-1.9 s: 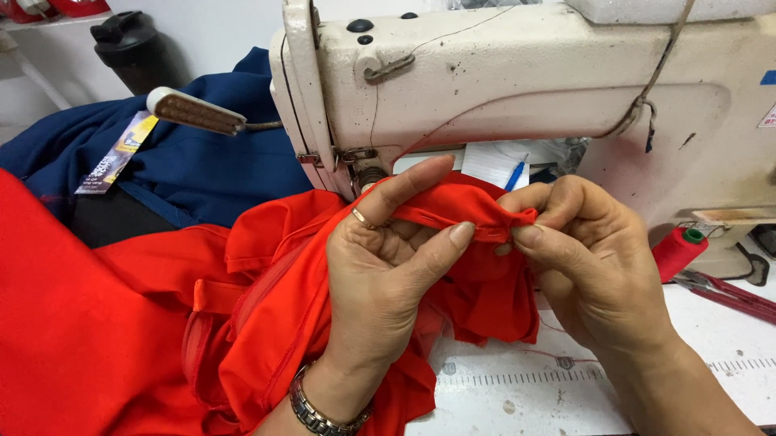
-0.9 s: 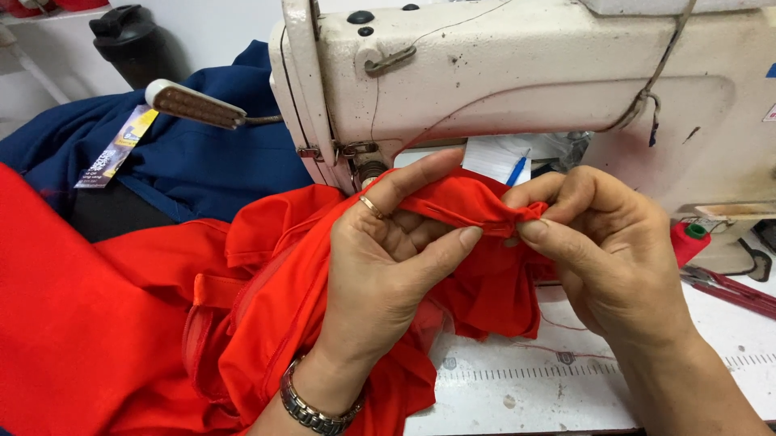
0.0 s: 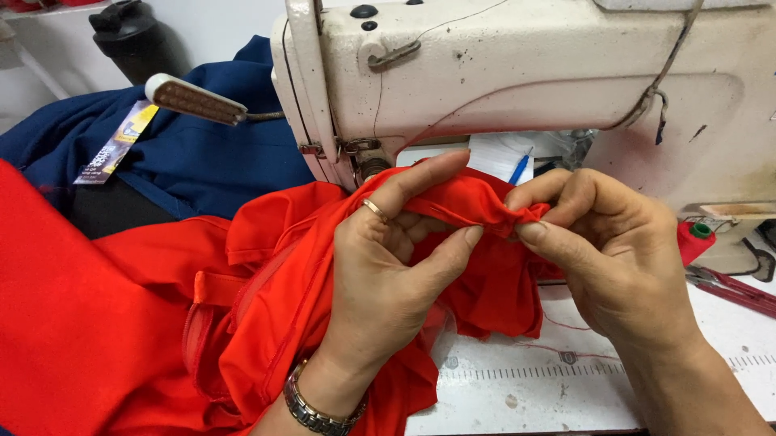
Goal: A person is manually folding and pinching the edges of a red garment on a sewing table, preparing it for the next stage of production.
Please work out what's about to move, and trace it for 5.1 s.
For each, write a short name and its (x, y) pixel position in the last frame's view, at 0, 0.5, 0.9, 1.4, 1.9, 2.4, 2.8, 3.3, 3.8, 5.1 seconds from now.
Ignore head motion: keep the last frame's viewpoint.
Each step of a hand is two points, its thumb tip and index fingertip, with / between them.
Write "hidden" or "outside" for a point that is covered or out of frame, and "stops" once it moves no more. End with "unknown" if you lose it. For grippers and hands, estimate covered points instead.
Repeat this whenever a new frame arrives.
red garment: (273, 297) (274, 296) (275, 296) (269, 297) (251, 318) (229, 358) (226, 381) (260, 361) (265, 360) (274, 349)
sewing needle with red thread: (502, 225) (500, 231) (504, 229) (499, 232) (540, 289) (530, 337) (525, 320) (521, 302) (517, 286) (518, 271)
left hand: (480, 231)/(461, 156) (485, 234)/(470, 164) (485, 233)/(462, 160) (485, 234)/(467, 162) (521, 298)/(514, 202) (522, 338)/(518, 219) (518, 344)/(515, 225) (531, 336)/(530, 226) (566, 336)/(490, 204) (509, 346)/(476, 360)
right hand: (526, 229)/(556, 238) (523, 234)/(544, 247) (525, 232)/(552, 244) (515, 236)/(541, 251) (569, 303)/(566, 288) (588, 319)/(589, 289) (516, 335)/(523, 311) (516, 318)/(528, 322) (518, 270)/(533, 284) (519, 259)/(538, 272)

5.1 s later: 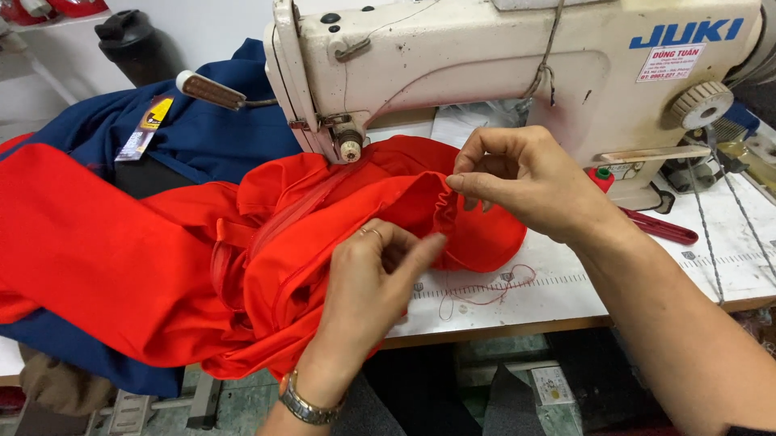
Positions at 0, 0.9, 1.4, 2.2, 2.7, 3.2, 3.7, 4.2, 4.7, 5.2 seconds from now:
red garment: (279, 252) (281, 253) (281, 252) (276, 250) (275, 250) (272, 247) (269, 246) stops
sewing needle with red thread: (446, 190) (450, 185) (451, 184) (478, 169) hidden hidden hidden hidden hidden hidden
left hand: (442, 242)/(424, 259) (554, 346)/(525, 341) (451, 236)/(441, 234) (423, 221)/(438, 217) (409, 217)/(422, 220) (371, 213)/(381, 217) (369, 214)/(378, 217) (368, 214)/(377, 223) stops
right hand: (446, 182)/(459, 190) (453, 177)/(464, 183) (452, 175)/(464, 180) (480, 171)/(489, 170) (581, 86)/(591, 104) (504, 162)/(475, 156) (434, 201)/(433, 200) (502, 163)/(505, 166) (500, 165)/(484, 157) (439, 198)/(443, 202)

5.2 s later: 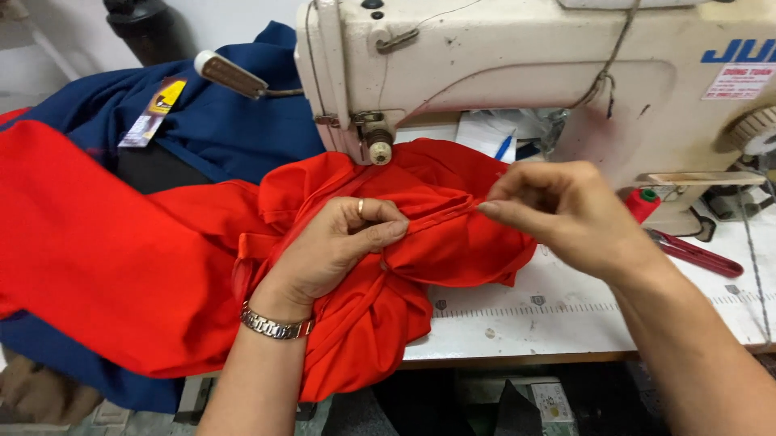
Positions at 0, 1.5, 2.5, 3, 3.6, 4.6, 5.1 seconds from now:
red garment: (286, 254) (283, 255) (276, 254) (280, 254) (287, 254) (317, 255) (325, 264)
left hand: (405, 227)/(412, 239) (403, 226)/(408, 241) (399, 231)/(409, 237) (401, 229)/(409, 239) (407, 229)/(412, 240) (490, 242)/(499, 223) (441, 177)/(446, 171)
right hand: (481, 212)/(485, 216) (504, 197)/(506, 201) (565, 161)/(574, 171) (568, 172)/(572, 164) (463, 224)/(448, 219) (586, 174)/(551, 196) (515, 286)/(587, 282)

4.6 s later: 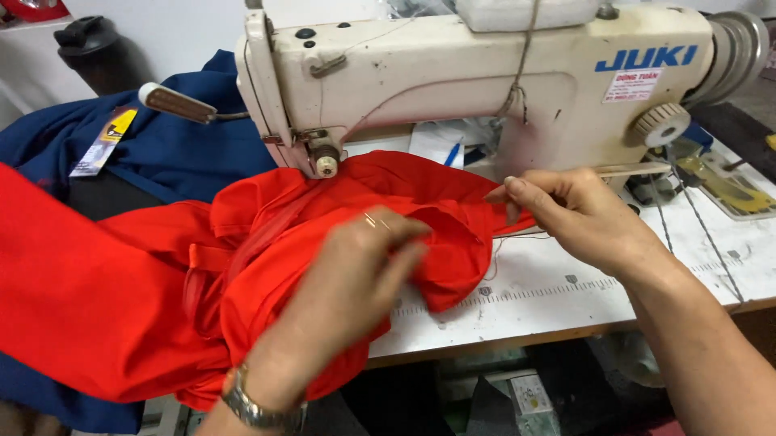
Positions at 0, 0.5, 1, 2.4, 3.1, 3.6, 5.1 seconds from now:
red garment: (267, 272) (278, 281) (246, 279) (299, 287) (302, 291) (302, 291) (278, 296)
left hand: (424, 249)/(434, 231) (384, 193)/(387, 188) (318, 195)/(321, 183) (415, 228)/(415, 245) (508, 258)/(490, 191) (440, 176)/(441, 184) (431, 295)/(423, 255)
right hand: (508, 182)/(485, 203) (459, 287)/(520, 278) (470, 249)/(484, 254) (567, 211)/(568, 230) (574, 123)/(546, 74) (751, 80)/(725, 68) (522, 236)/(515, 240)

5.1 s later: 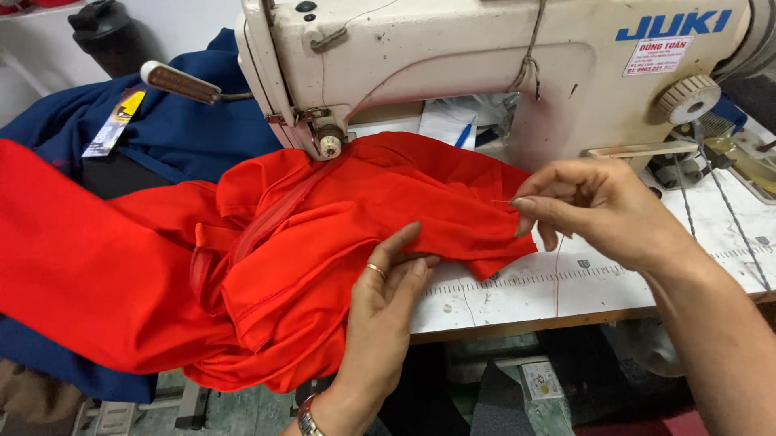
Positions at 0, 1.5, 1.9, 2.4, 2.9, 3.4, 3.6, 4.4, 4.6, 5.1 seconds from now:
red garment: (273, 264) (259, 229) stops
sewing needle with red thread: (502, 201) (405, 174) (404, 167) (408, 171) stops
left hand: (425, 265)/(419, 226) (395, 174)/(388, 127) (370, 159)/(372, 129) (390, 173)/(379, 127) stops
right hand: (520, 207)/(513, 211) (413, 174)/(415, 185) (420, 165)/(425, 173) (423, 172)/(427, 181) (423, 171)/(427, 182) (421, 173)/(428, 182) stops

